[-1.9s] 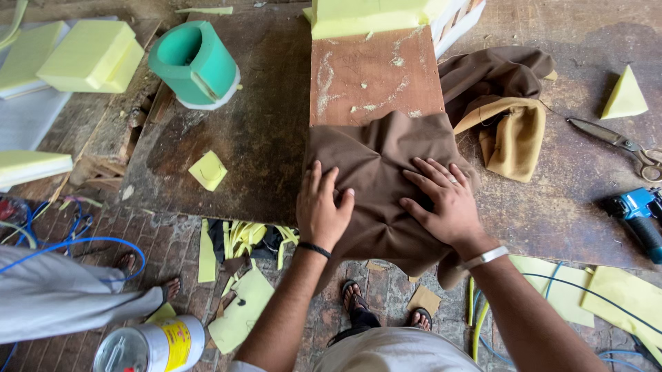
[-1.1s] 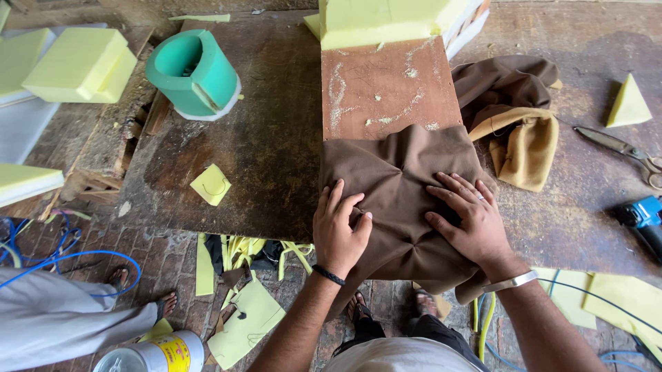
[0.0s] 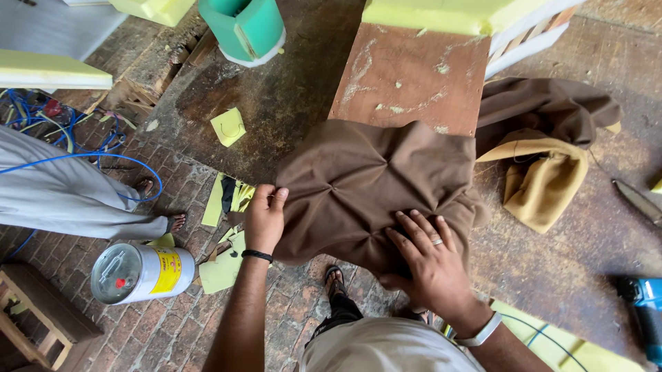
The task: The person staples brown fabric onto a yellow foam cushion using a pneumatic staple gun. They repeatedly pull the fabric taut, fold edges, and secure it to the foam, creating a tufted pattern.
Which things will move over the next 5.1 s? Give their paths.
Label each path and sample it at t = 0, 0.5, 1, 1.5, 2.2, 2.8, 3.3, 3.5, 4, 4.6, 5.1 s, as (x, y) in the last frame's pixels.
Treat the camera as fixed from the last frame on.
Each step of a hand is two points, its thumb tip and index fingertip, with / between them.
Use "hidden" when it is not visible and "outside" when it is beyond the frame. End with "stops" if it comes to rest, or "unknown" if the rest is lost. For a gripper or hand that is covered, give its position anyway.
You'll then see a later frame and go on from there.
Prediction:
brown tufted fabric: (372, 196) (383, 200) (379, 194) (373, 188) (376, 200) (376, 200) (376, 200) (376, 200) (436, 202) (452, 211) (445, 203)
blue pneumatic staple gun: (647, 308) (647, 308) (647, 308) (647, 308) (657, 330) (631, 309) (448, 125) (403, 106) (405, 119) stops
left hand: (285, 191)/(278, 195) (287, 175)/(282, 179) (313, 116)/(302, 114) (307, 113)/(296, 111) (576, 300)/(594, 281) (566, 267)/(567, 253) (346, 187)/(343, 174) (296, 168)/(272, 152) (377, 242)/(374, 231) (351, 206)/(360, 197) (345, 202)/(345, 186)
right hand: (385, 280)/(393, 228) (439, 232)/(437, 224) (469, 146)/(476, 141) (463, 121)/(482, 116) (612, 325)/(660, 327) (608, 303)/(609, 302) (451, 160)/(447, 120) (391, 135)/(385, 104) (356, 189)/(367, 171) (369, 190)/(386, 173) (369, 192)/(377, 173)

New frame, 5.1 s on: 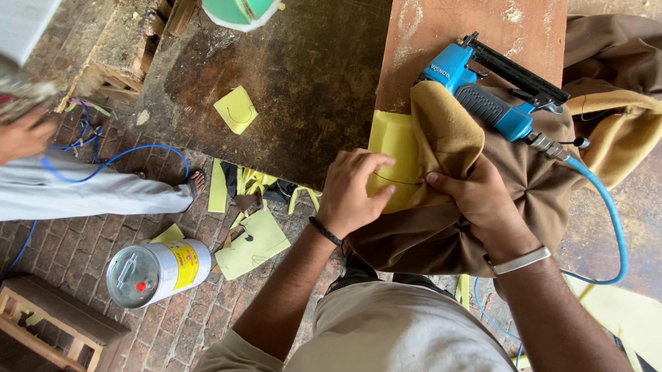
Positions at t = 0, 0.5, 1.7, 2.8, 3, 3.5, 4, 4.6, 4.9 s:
brown tufted fabric: (502, 176) (495, 176) (502, 183) (511, 157) (526, 211) (472, 213) (472, 213) (481, 209) (494, 192)
blue pneumatic staple gun: (486, 91) (486, 91) (486, 91) (573, 42) (490, 148) (488, 164) (490, 163) (502, 141) (486, 76)
left hand: (396, 187)/(396, 168) (386, 183)/(384, 191) (404, 188)/(417, 164) (501, 207)/(471, 163) (499, 234)/(493, 197) (406, 177)/(400, 172) (402, 170)/(396, 170) (452, 239)/(440, 212) (435, 264)/(414, 236)
right hand: (431, 176)/(434, 152) (422, 176)/(435, 144) (422, 193)/(431, 161) (525, 137)/(527, 112) (507, 186)/(511, 177) (500, 205)/(495, 193) (499, 187)/(518, 184) (503, 165)/(524, 161) (485, 111)/(491, 87)

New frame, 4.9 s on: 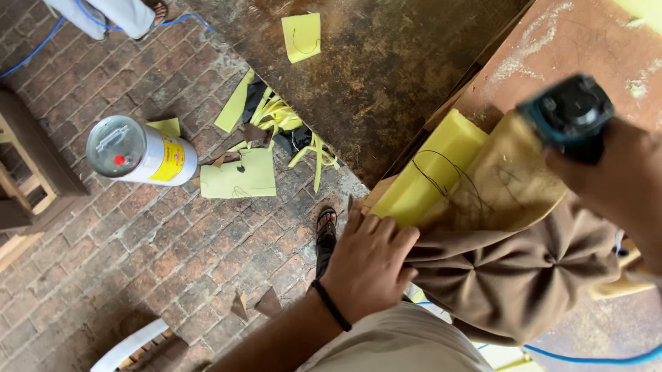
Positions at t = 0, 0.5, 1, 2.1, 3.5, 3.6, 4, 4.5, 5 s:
brown tufted fabric: (507, 232) (503, 255) (494, 249) (537, 215) (465, 211) stops
blue pneumatic staple gun: (569, 119) (530, 100) (530, 100) (530, 100) (521, 185) (522, 185) (513, 196) (515, 196) (497, 194)
left hand: (415, 269)/(410, 234) (419, 344)/(429, 288) (396, 131)/(398, 130) (431, 177)/(437, 163) (435, 172)/(438, 167) (436, 172)/(438, 169) (435, 169)/(437, 165) (433, 167)/(431, 153) (413, 160)/(418, 155)
right hand: (545, 153)/(564, 133) (455, 198)/(453, 189) (448, 212)/(463, 157) (443, 188)/(451, 177) (520, 225)/(535, 223) (518, 223)/(529, 221) (516, 231)/(530, 234) (503, 228)/(516, 235) (497, 229)/(516, 235)

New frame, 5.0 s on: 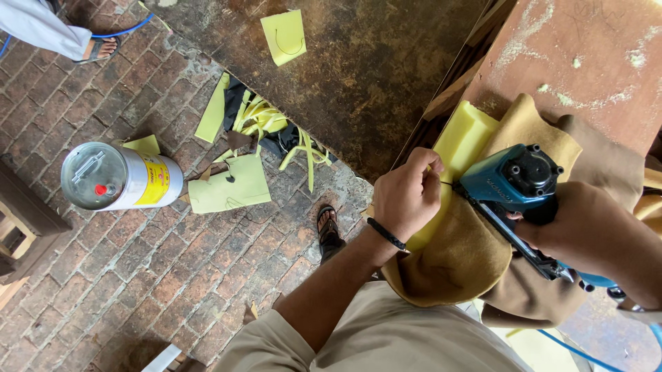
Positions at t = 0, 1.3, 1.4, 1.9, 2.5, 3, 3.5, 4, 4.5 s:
blue pneumatic staple gun: (519, 196) (586, 197) (591, 203) (587, 194) outside outside outside (378, 25) (426, 46)
left hand: (428, 172)/(433, 167) (492, 227)/(493, 146) (493, 218)/(500, 151) (433, 168)/(434, 164) outside (319, 4)/outside outside outside outside
right hand: (522, 231)/(541, 234) (541, 215)/(514, 181) (545, 221)/(521, 182) (557, 208)/(537, 166) (390, 30)/(383, 47) (342, 7)/(350, 20) (351, 25)/(356, 31) (371, 56)/(372, 56) (425, 89)/(418, 77)

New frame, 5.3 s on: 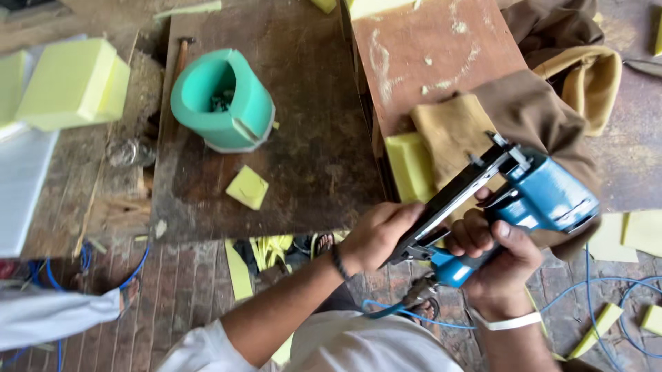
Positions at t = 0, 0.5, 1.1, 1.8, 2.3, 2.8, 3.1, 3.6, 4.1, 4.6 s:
brown tufted fabric: (507, 124) (507, 124) (501, 179) (489, 191) stops
blue pneumatic staple gun: (517, 212) (623, 198) (531, 124) (472, 144) (489, 150) (494, 149) (497, 145) (489, 158) (487, 160) (488, 150)
left hand: (415, 204)/(431, 222) (490, 215)/(536, 251) (505, 201)/(448, 167) (420, 199)/(415, 196) (419, 192)/(419, 190) (420, 190)/(417, 187) (420, 190)/(416, 184) (417, 188)/(415, 188) (415, 185)/(414, 184) (411, 185)/(407, 185)
right hand: (507, 230)/(485, 207) (619, 234)/(567, 202) (547, 166)/(540, 144) (496, 166)/(508, 153) (512, 173)/(530, 161) (514, 173)/(526, 159) (518, 169)/(523, 161) (517, 177)/(532, 171) (514, 178)/(523, 172) (514, 171)/(527, 164)

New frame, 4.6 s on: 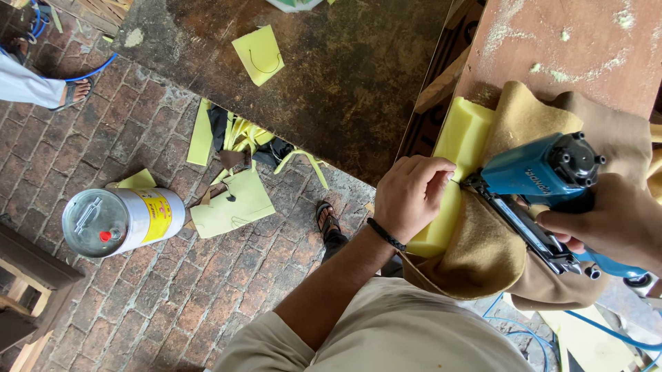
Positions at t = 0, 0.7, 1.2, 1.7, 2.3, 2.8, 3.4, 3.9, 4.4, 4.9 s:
brown tufted fabric: (507, 238) (507, 238) (507, 238) (507, 238) (507, 238) (507, 238) (507, 238) (507, 238) (507, 238) (494, 211)
blue pneumatic staple gun: (540, 188) (532, 189) (526, 184) (567, 216) (600, 241) stops
large metal scissors: hidden hidden hidden outside outside outside (574, 280) (491, 282) (578, 214) (578, 35)
left hand: (452, 171)/(449, 168) (451, 170)/(449, 168) (451, 170)/(445, 166) (507, 186)/(513, 164) outside outside (486, 175)/(500, 154) (429, 168)/(425, 172) (420, 120)/(416, 96) (382, 170)/(386, 165)

